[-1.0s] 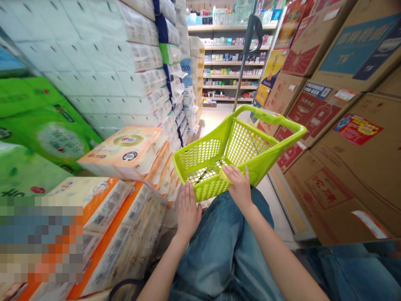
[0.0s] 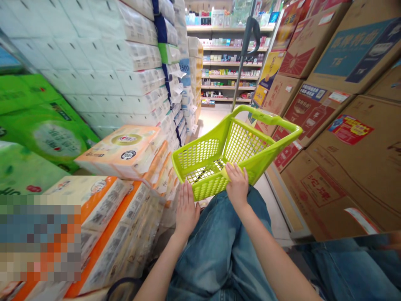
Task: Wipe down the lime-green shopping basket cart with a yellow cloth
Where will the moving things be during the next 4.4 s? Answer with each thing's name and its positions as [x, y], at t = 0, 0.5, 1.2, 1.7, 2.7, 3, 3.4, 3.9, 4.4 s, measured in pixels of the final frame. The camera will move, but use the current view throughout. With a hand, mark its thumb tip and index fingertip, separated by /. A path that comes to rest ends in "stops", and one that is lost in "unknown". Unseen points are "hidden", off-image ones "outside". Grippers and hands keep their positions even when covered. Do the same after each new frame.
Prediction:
yellow cloth: [226, 173] [199, 190] [192, 189] [218, 177] [193, 189] [210, 181] [201, 184] [226, 173] [196, 191]
right hand: [234, 180]/[225, 165] [202, 192]/[192, 182] [197, 193]/[189, 182] [224, 184]/[214, 169] [201, 192]/[191, 180] [221, 186]/[207, 174] [208, 189]/[197, 177] [234, 182]/[221, 167] [201, 195]/[189, 183]

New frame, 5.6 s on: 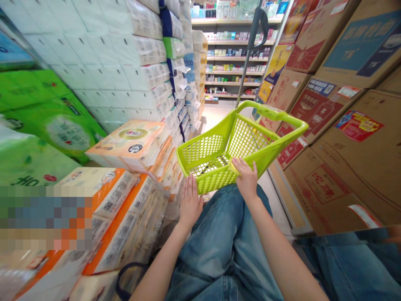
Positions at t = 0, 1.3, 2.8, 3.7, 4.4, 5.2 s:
yellow cloth: [234, 167] [208, 178] [202, 182] [217, 173] [208, 178] [212, 177]
right hand: [241, 175]/[230, 159] [217, 186]/[204, 172] [210, 186]/[198, 174] [228, 180]/[215, 166] [217, 183]/[203, 172] [223, 182]/[209, 170]

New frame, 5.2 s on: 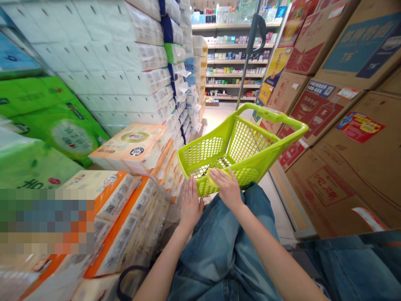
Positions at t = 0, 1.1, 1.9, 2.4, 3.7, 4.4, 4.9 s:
yellow cloth: [212, 179] [225, 172] [226, 172] [210, 180] [199, 184] [201, 183] [225, 172]
right hand: [223, 185]/[209, 172] [233, 180]/[224, 165] [235, 180]/[223, 164] [217, 182]/[206, 173] [206, 186]/[197, 176] [208, 185]/[198, 174] [232, 178]/[219, 166]

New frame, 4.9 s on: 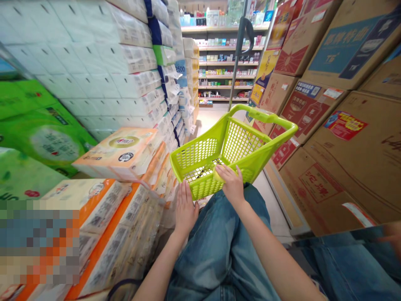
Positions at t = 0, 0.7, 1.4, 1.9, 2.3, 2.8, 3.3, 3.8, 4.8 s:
yellow cloth: [217, 175] [218, 175] [217, 176] [192, 190] [224, 171] [199, 186] [193, 188] [224, 172] [193, 188]
right hand: [224, 180]/[212, 168] [226, 182]/[212, 169] [226, 182]/[212, 169] [197, 193]/[186, 183] [232, 178]/[220, 164] [206, 188]/[194, 179] [200, 187]/[191, 178] [232, 179]/[220, 165] [202, 191]/[192, 179]

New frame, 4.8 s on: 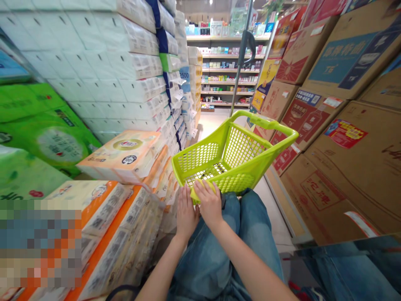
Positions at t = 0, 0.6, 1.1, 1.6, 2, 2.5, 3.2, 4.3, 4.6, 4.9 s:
yellow cloth: [195, 192] [221, 179] [207, 187] [221, 178] [250, 167] [238, 168] [243, 166] [255, 163] [258, 159] [235, 173]
left hand: [196, 203]/[190, 188] [195, 202]/[189, 187] [195, 203]/[189, 187] [211, 197]/[209, 180] [227, 187]/[231, 168] stops
right hand: [204, 195]/[194, 183] [229, 187]/[218, 171] [216, 190]/[203, 179] [230, 183]/[218, 172] [259, 171]/[246, 159] [246, 174]/[236, 161] [249, 172]/[240, 157] [264, 167]/[252, 156] [265, 166]/[256, 151] [244, 178]/[231, 166]

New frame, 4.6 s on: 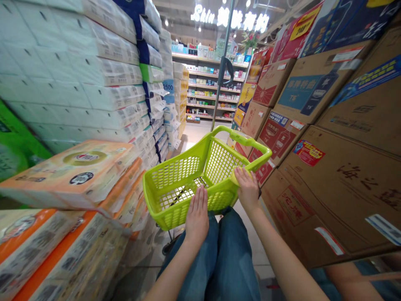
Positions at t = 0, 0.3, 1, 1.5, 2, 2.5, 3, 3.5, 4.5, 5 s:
yellow cloth: [235, 176] [212, 192] [209, 193] [231, 179] [237, 177] [208, 193] [241, 174] [234, 179] [214, 186] [236, 183]
lime-green shopping basket cart: [200, 176] [202, 176] [201, 176] [201, 177] [201, 176] [202, 177] [201, 175] [203, 174] [210, 172] [215, 171]
left hand: [203, 210]/[206, 190] [203, 210]/[207, 190] [204, 210]/[206, 190] [204, 210]/[206, 190] [204, 210]/[206, 190] [204, 210]/[207, 191] [204, 211]/[206, 189] [203, 212]/[206, 189] [191, 200]/[194, 180] [197, 201]/[201, 181]
right hand: [242, 184]/[233, 169] [221, 198]/[208, 185] [217, 200]/[205, 185] [239, 187]/[231, 170] [245, 184]/[234, 171] [216, 200]/[204, 186] [247, 181]/[240, 166] [242, 184]/[229, 172] [220, 191]/[211, 178] [244, 189]/[232, 175]

